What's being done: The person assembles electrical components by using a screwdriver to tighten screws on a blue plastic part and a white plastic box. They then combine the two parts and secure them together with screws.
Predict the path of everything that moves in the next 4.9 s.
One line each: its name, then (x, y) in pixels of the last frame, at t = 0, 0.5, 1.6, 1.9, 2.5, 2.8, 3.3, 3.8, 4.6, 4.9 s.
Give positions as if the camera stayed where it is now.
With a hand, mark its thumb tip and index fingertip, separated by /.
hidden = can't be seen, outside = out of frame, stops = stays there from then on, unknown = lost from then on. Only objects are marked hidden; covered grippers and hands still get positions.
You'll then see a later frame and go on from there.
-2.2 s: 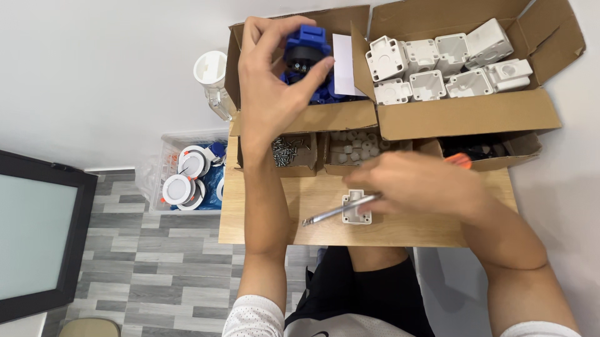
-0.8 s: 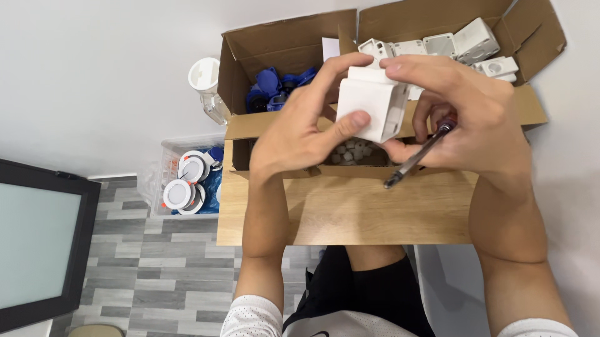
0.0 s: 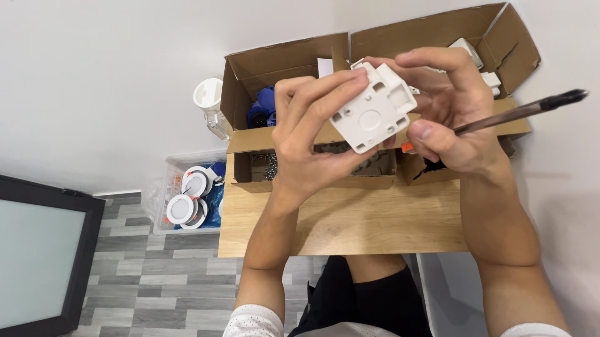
orange-handled screwdriver: (487, 123) (475, 126) (450, 109) (449, 105) (450, 106) (453, 108) (451, 106) stops
white plastic box: (372, 107) (370, 106) (386, 99) stops
left hand: (392, 130)/(358, 82) (387, 129)/(358, 85) (372, 109)/(393, 100) (372, 112)/(397, 102) (367, 118)/(400, 108) (368, 117)/(399, 109) (365, 113)/(398, 106) (374, 116)/(399, 108) (364, 111)/(397, 106) (369, 112)/(397, 105)
right hand: (408, 123)/(404, 67) (398, 130)/(388, 60) (389, 129)/(378, 58) (390, 134)/(375, 68) (393, 138)/(375, 74) (388, 138)/(376, 75) (386, 133)/(374, 75) (388, 139)/(376, 75) (387, 133)/(376, 75) (388, 132)/(375, 75)

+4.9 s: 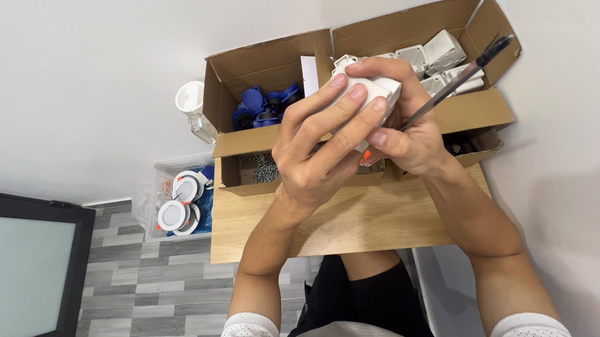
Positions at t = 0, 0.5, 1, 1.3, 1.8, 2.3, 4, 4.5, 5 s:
orange-handled screwdriver: (435, 100) (433, 99) (431, 99) (432, 100) (430, 99) (427, 97) hidden (314, 238) (327, 234)
white socket box with blue lid: hidden hidden hidden hidden hidden hidden hidden (156, 228) (201, 198)
left hand: (349, 113)/(377, 105) (357, 109)/(375, 102) (357, 109)/(375, 102) (356, 110)/(375, 104) (355, 108)/(376, 103) (358, 107)/(374, 101) (196, 173)/(189, 169) (142, 240)/(134, 236) (214, 214)/(202, 195)
right hand: (370, 133)/(354, 74) (382, 119)/(349, 72) (378, 113)/(350, 74) (379, 114)/(351, 75) (382, 108)/(350, 74) (381, 107)/(350, 73) unknown

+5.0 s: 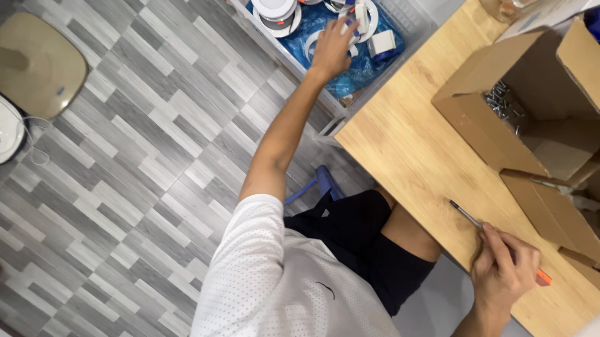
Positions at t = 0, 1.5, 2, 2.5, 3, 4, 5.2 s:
orange-handled screwdriver: (495, 239) (531, 238) stops
white socket box with blue lid: (351, 22) (423, 194) (504, 261) (512, 265) (515, 267) (506, 281) (508, 264)
left hand: (344, 56)/(357, 21) (427, 222)/(441, 197) (517, 288)/(542, 288) (529, 307)/(521, 283) (513, 297)/(516, 286) (519, 302)/(553, 309) (545, 295)/(553, 293)
right hand: (491, 224)/(486, 226) (466, 261)/(505, 258) (477, 267)/(529, 270) (485, 271)/(539, 273) (494, 275)/(542, 275) (491, 274)/(533, 276) (487, 268)/(518, 252)

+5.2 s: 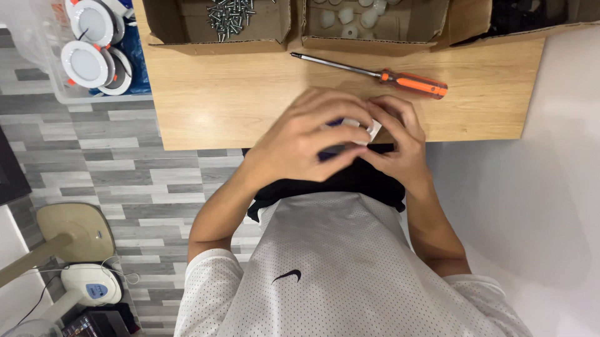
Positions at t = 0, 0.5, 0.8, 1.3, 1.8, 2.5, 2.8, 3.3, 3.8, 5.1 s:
orange-handled screwdriver: (373, 74) (384, 74) (386, 75) (447, 116) (440, 134) (437, 141) (433, 139) (431, 142) (430, 137) (428, 135)
white socket box with blue lid: (354, 131) (361, 117) (315, 106) (300, 119) (324, 117) (327, 116) stops
left hand: (365, 145)/(365, 140) (351, 153)/(358, 147) (310, 144)/(335, 107) (308, 135)/(306, 107) (340, 132)/(330, 105) (343, 130)/(333, 104) stops
right hand: (355, 144)/(369, 105) (416, 104)/(436, 74) (417, 90)/(428, 77) (509, 128)/(514, 118) (504, 134)/(505, 128) (491, 144)/(485, 136) (481, 153)/(484, 134) (482, 132)/(465, 135) (464, 156)/(482, 137) (475, 149)/(470, 122)

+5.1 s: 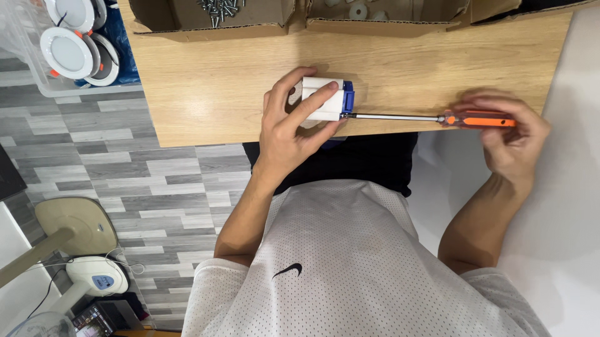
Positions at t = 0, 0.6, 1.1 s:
right hand: (484, 132)/(478, 102) (479, 139)/(485, 111) (473, 135)/(488, 125)

